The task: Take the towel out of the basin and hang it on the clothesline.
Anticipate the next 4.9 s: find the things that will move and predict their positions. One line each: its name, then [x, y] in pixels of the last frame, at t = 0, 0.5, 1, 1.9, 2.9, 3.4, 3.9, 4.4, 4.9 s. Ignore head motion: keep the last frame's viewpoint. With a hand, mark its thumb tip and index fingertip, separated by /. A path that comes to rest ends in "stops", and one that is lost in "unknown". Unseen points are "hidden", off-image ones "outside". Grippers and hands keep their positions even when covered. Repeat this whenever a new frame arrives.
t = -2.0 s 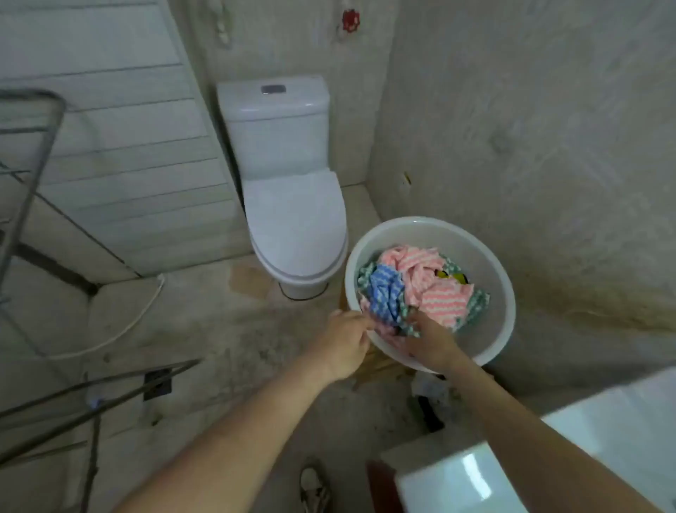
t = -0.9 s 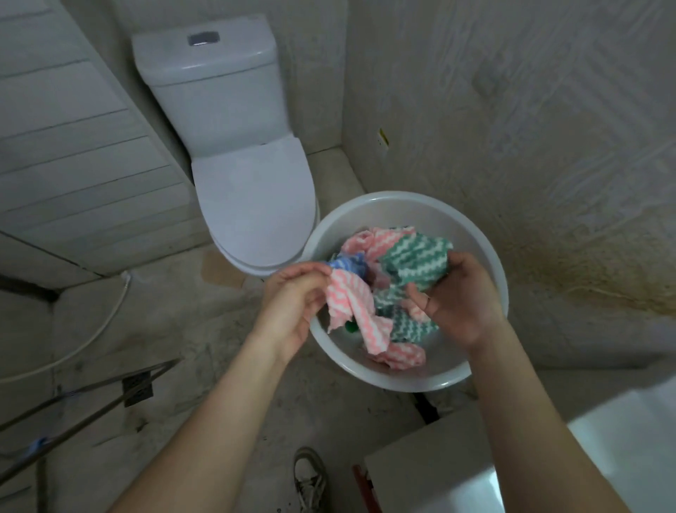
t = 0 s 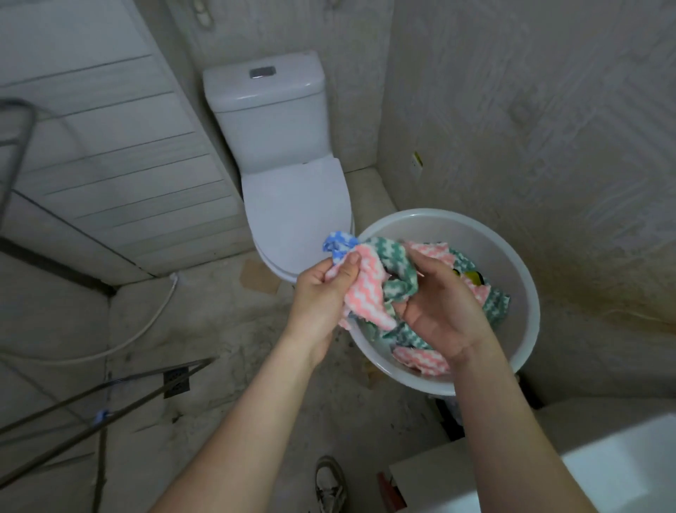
green zigzag towel: [393, 269] [158, 343] outside outside outside outside outside outside outside
blue zigzag towel: [339, 245] [85, 347] outside outside outside outside outside outside hidden
pink zigzag towel: [365, 288] [148, 405] outside hidden hidden hidden hidden outside outside
left hand: [357, 259]/[367, 268] [145, 349]/[161, 345] outside outside outside outside outside outside outside
right hand: [396, 259]/[372, 251] [114, 326]/[115, 326] outside outside outside outside outside outside outside

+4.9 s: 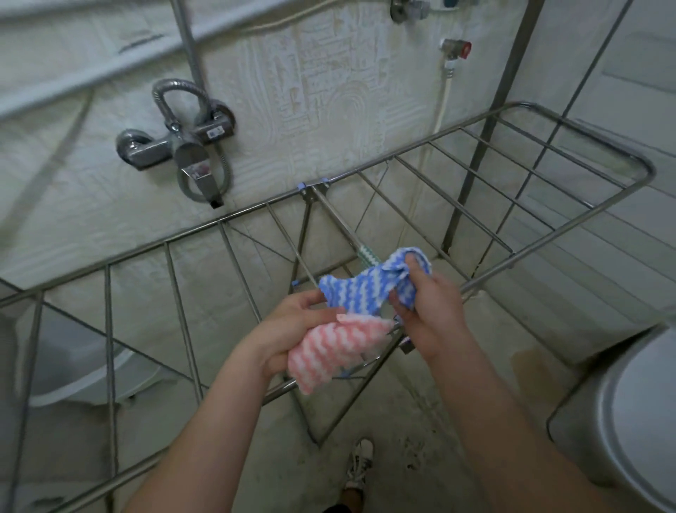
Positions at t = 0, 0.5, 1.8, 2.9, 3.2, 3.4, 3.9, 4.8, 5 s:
blue zigzag towel: [372, 286] [321, 303] [277, 333] [258, 340] [266, 351] stops
pink zigzag towel: [333, 349] [241, 400] [232, 334] [196, 328] [155, 320] [172, 319] [184, 286] [274, 298] [276, 281]
left hand: [349, 315]/[351, 304] [317, 312]/[308, 313] [267, 276]/[262, 278] [211, 290]/[216, 279] [166, 295]/[168, 271] [173, 290]/[167, 283] [184, 272]/[205, 264] [259, 284]/[273, 273] [258, 240]/[266, 240]
right hand: [405, 256]/[394, 262] [318, 268]/[314, 272] [300, 320]/[311, 341] [266, 342]/[283, 338] [208, 293]/[209, 294] [202, 308]/[200, 300] [198, 288]/[177, 258] [301, 285]/[300, 285] [298, 277]/[305, 287]

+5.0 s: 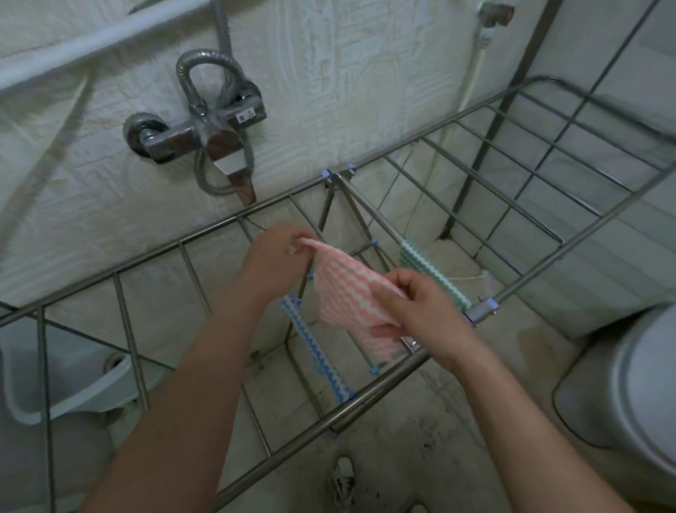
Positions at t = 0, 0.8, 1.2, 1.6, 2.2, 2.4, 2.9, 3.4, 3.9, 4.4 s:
pink zigzag towel: [352, 296] [391, 316] [379, 305] [378, 307] [388, 312] stops
left hand: [312, 244]/[321, 244] [387, 249]/[387, 229] [358, 278]/[352, 269] [352, 273]/[355, 262] [389, 286]/[399, 282] [466, 297]/[475, 295] outside outside outside outside
right hand: [372, 289]/[378, 299] [446, 315]/[445, 294] [398, 334]/[402, 334] [393, 337]/[406, 342] [434, 342]/[434, 328] [503, 352]/[498, 347] outside outside outside outside

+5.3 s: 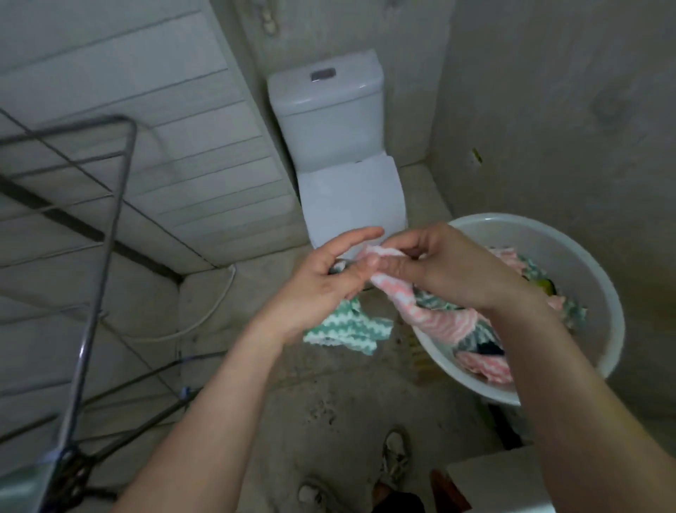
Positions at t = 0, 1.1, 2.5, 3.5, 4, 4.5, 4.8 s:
pink zigzag towel: [420, 301] outside outside hidden hidden hidden hidden
green zigzag towel: [346, 326] outside hidden outside outside outside outside
green zigzag towel: [433, 301] outside hidden outside outside outside outside
left hand: [378, 257]/[390, 243] outside outside outside outside outside outside
right hand: [369, 259]/[367, 271] outside [46, 384]/[68, 378] outside outside outside outside

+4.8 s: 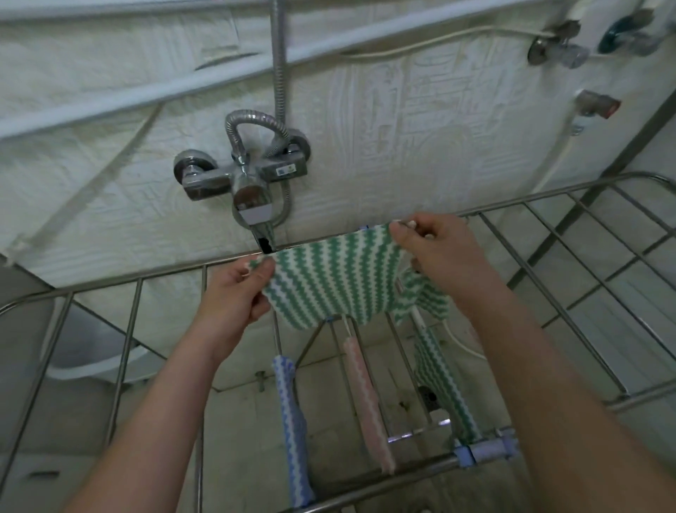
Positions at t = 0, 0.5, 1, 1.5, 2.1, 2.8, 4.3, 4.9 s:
green zigzag towel: [333, 277] [334, 296] [330, 289] [330, 275] [325, 264] [324, 276] stops
green zigzag towel: [420, 296] [384, 295] [369, 286] [366, 318] [370, 330] [356, 305] [251, 335] [252, 300]
left hand: [270, 262]/[275, 275] [288, 267]/[298, 273] [302, 265]/[290, 260] [351, 309]/[336, 267] [351, 310]/[343, 275] [344, 300]/[349, 305] [217, 293]/[214, 283] [261, 315]/[231, 268]
right hand: [393, 219]/[410, 248] [369, 247]/[375, 263] [352, 242]/[352, 244] [344, 294]/[346, 307] [349, 298]/[346, 304] [371, 274]/[355, 266] [306, 286]/[301, 294] [288, 272]/[305, 257]

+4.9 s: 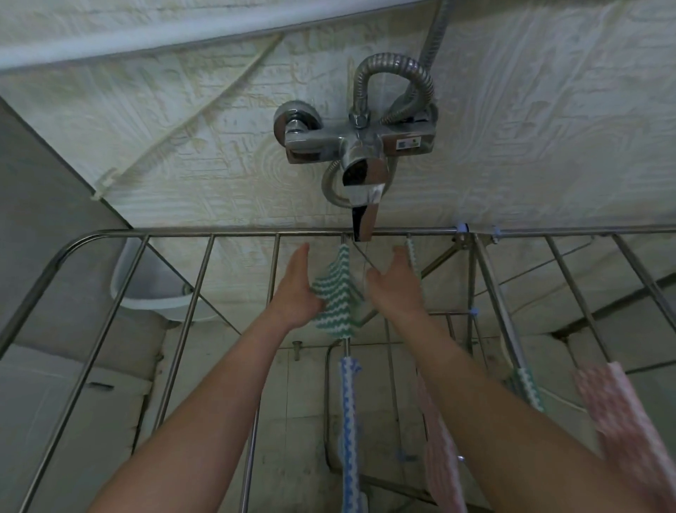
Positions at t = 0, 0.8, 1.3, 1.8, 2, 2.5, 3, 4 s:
green zigzag towel: [336, 294] [354, 290] [356, 287] [389, 311] [389, 311] hidden hidden hidden
left hand: [331, 303]/[306, 244] [359, 309]/[350, 260] [359, 312]/[348, 253] [398, 308]/[402, 292] [501, 370]/[521, 376] unknown
right hand: [372, 264]/[391, 249] [422, 324]/[422, 328] [421, 327]/[432, 295] [516, 381]/[501, 359] [603, 453]/[589, 450] unknown

